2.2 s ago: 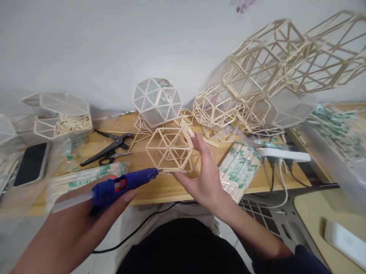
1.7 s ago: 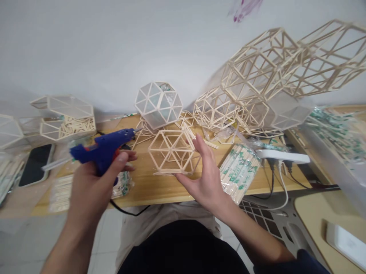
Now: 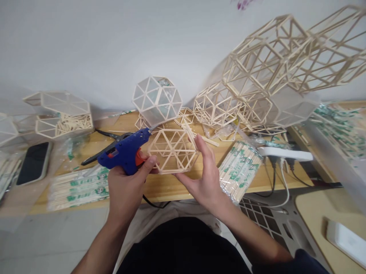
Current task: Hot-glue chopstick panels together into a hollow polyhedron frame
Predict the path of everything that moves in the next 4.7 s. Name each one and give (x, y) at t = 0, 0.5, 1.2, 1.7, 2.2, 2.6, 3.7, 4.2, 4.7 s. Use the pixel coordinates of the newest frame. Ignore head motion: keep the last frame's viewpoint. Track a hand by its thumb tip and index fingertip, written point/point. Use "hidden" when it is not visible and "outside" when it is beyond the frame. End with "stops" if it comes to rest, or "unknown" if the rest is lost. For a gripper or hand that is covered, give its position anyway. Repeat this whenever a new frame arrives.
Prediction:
right hand: (176, 169)/(198, 135) (176, 169)/(198, 135) (175, 170)/(190, 138) (175, 170)/(191, 138) (175, 170)/(190, 138) (174, 170)/(190, 138) (174, 171)/(191, 140) stops

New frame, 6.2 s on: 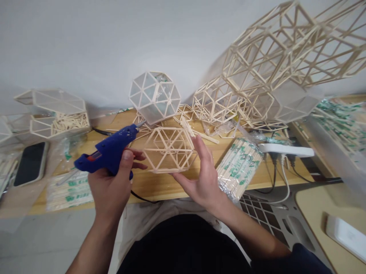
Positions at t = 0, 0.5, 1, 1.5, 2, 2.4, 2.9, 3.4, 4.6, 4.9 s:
blue hot glue gun: (109, 151) (145, 169) (147, 171) (138, 165) (136, 161) (144, 167) (153, 175) (148, 173) (105, 129) (107, 129)
small chopstick polyhedron frame: (169, 149) (165, 149) (164, 150) (164, 151) (164, 151) (164, 150) (164, 150) (164, 150) (158, 158) (159, 157)
left hand: (130, 148)/(133, 152) (156, 176)/(152, 173) (159, 178)/(148, 180) (153, 170)/(139, 174) (151, 167)/(131, 177) (157, 174)/(145, 174) (160, 183)/(149, 190) (157, 178)/(148, 181) (139, 137)/(133, 136) (140, 137)/(133, 138)
right hand: (173, 171)/(199, 135) (170, 170)/(195, 138) (168, 171)/(188, 139) (168, 171)/(188, 140) (169, 171)/(185, 139) (168, 171)/(186, 139) (169, 170)/(185, 139) (168, 171)/(186, 140) (167, 179)/(185, 137) (166, 178)/(185, 137)

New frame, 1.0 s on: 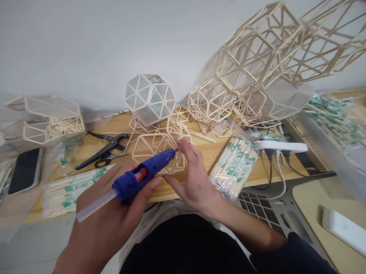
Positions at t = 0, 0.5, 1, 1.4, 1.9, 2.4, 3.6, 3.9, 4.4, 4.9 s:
blue hot glue gun: (143, 173) (133, 167) (132, 163) (139, 169) (149, 177) (144, 175) (99, 133) (101, 132) stops
small chopstick polyhedron frame: (160, 151) (160, 152) (160, 153) (160, 152) (159, 152) (159, 152) (154, 159) stops
left hand: (155, 180)/(144, 182) (149, 172)/(134, 176) (147, 168)/(127, 179) (153, 176)/(141, 176) (156, 185)/(145, 191) (153, 180)/(144, 183) (134, 139)/(129, 139) stops

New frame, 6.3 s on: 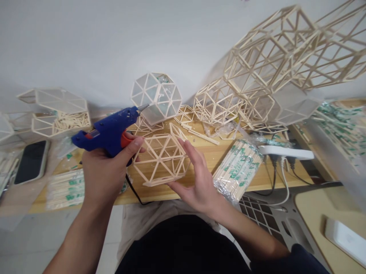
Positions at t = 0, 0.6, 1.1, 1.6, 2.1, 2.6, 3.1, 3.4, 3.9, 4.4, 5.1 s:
blue hot glue gun: (109, 131) (108, 141) (111, 156) (108, 159) stops
small chopstick polyhedron frame: (160, 158) (162, 157) (167, 154) (164, 155) (163, 157) (163, 157) (163, 158) (166, 156) (171, 153) (170, 158) (174, 153)
left hand: (141, 137)/(134, 139) (126, 143)/(120, 144) (111, 162)/(104, 154) (145, 185)/(149, 168) (155, 186)/(157, 174) (154, 184)/(154, 176) (154, 184)/(154, 176) (155, 183)/(154, 168) (159, 174)/(157, 170) (153, 165)/(153, 166) (141, 171)/(149, 162)
right hand: (168, 179)/(186, 140) (168, 180)/(193, 136) (170, 177)/(195, 132) (169, 178)/(188, 130) (168, 181)/(186, 132) (168, 182)/(186, 132) (168, 182)/(186, 133) (170, 176)/(188, 134) (167, 175)/(189, 139) (183, 167)/(192, 143) (177, 169)/(199, 136)

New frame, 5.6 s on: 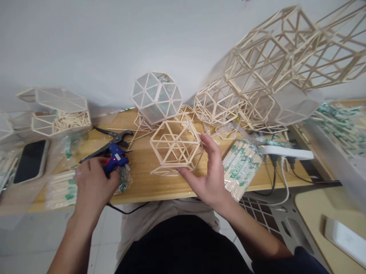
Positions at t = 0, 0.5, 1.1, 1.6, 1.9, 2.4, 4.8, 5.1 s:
blue hot glue gun: (113, 160) (115, 171) (118, 195) (119, 196) (119, 197) (118, 198) (127, 201) (130, 201)

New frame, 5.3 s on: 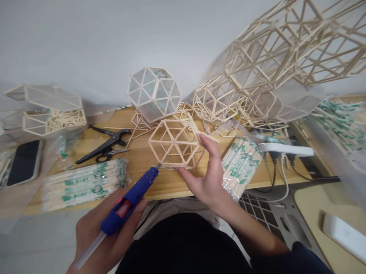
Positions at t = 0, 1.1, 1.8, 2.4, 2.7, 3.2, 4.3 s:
blue hot glue gun: (130, 202) (110, 164) (115, 155) stops
small chopstick polyhedron frame: (175, 143) (171, 150) (172, 172) (175, 168) (178, 167) stops
left hand: (141, 200)/(139, 192) (109, 169)/(108, 162) (168, 203)/(187, 139) (171, 187)/(189, 150) (174, 188)/(185, 155) (174, 182)/(178, 174) (175, 182)/(178, 175)
right hand: (180, 164)/(201, 135) (180, 166)/(198, 130) (191, 181)/(174, 123) (188, 184)/(184, 139) (182, 197)/(181, 151) (181, 190)/(180, 151) (180, 191)/(179, 151)

